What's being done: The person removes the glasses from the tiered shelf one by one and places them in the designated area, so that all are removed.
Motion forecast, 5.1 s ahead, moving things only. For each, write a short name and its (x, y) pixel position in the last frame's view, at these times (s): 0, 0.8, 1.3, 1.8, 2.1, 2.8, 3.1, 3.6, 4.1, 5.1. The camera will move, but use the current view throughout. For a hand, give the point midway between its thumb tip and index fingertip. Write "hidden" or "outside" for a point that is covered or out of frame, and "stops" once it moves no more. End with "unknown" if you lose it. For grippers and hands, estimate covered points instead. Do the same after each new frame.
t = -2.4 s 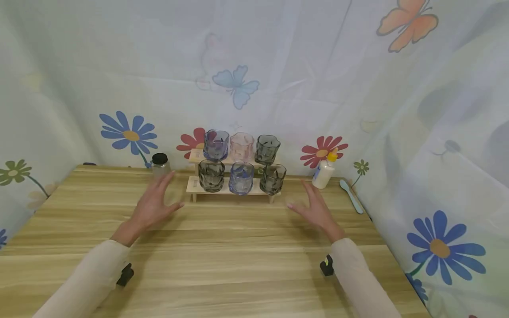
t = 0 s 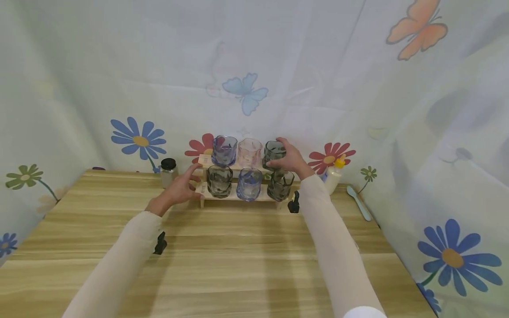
dark gray glass: (274, 155) (273, 154) (273, 154) (278, 151) (283, 149) (299, 156) (305, 164) (311, 175) (310, 192) (305, 213)
right hand: (267, 150) (265, 151) (265, 151) (269, 147) (275, 145) (289, 153) (295, 159) (300, 170) (299, 188) (295, 208)

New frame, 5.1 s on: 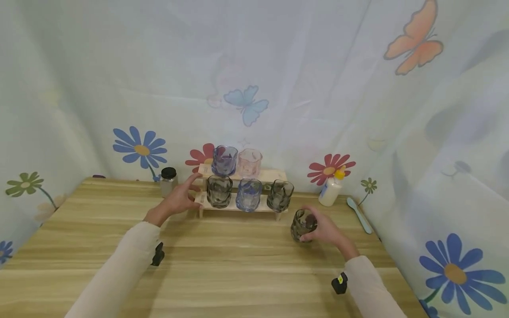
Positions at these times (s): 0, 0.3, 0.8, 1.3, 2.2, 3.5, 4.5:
right hand: (294, 219) (294, 223) (296, 224) (297, 215) (273, 178) (245, 160) (239, 159)

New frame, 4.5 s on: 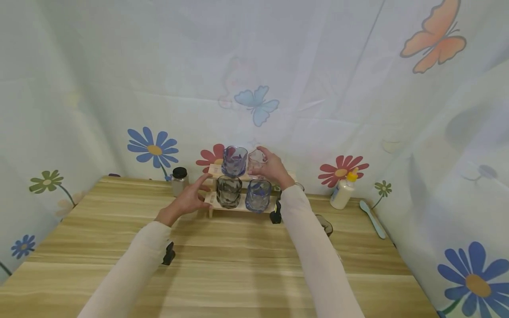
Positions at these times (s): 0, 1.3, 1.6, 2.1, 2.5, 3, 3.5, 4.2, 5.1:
pink glass: (258, 162) (265, 157) (271, 158) (282, 161) (292, 166) (306, 176) (317, 185) (335, 197) (345, 223)
right hand: (248, 159) (255, 154) (262, 154) (272, 158) (282, 163) (294, 171) (305, 179) (324, 191) (334, 215)

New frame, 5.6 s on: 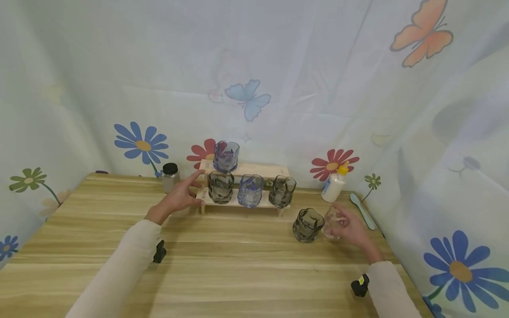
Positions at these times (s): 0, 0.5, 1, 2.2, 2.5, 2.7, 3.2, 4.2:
right hand: (324, 216) (322, 218) (323, 218) (280, 168) (264, 162) (255, 160) (238, 157) (220, 154)

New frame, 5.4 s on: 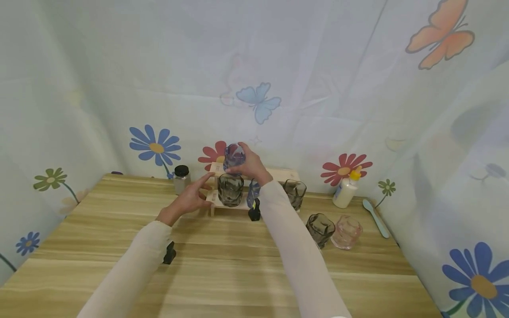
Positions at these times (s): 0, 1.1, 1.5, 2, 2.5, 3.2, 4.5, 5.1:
blue glass: (235, 158) (236, 158) (238, 155) (248, 154) (256, 156) (280, 164) (340, 186) (367, 202)
right hand: (228, 156) (230, 157) (233, 154) (241, 153) (251, 154) (273, 161) (333, 183) (358, 197)

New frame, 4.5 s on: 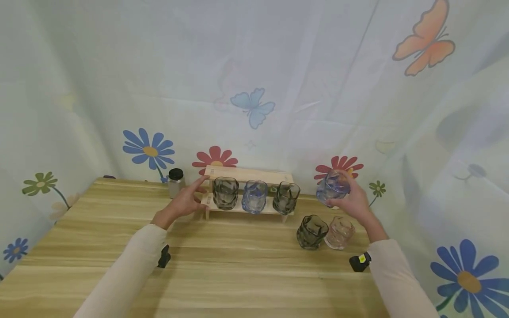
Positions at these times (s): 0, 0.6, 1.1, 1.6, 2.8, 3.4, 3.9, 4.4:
blue glass: (332, 188) (358, 203) (365, 213) (365, 224) (359, 231) (363, 231) stops
right hand: (325, 185) (350, 198) (360, 209) (360, 219) (355, 227) (355, 221) (334, 200) (307, 194)

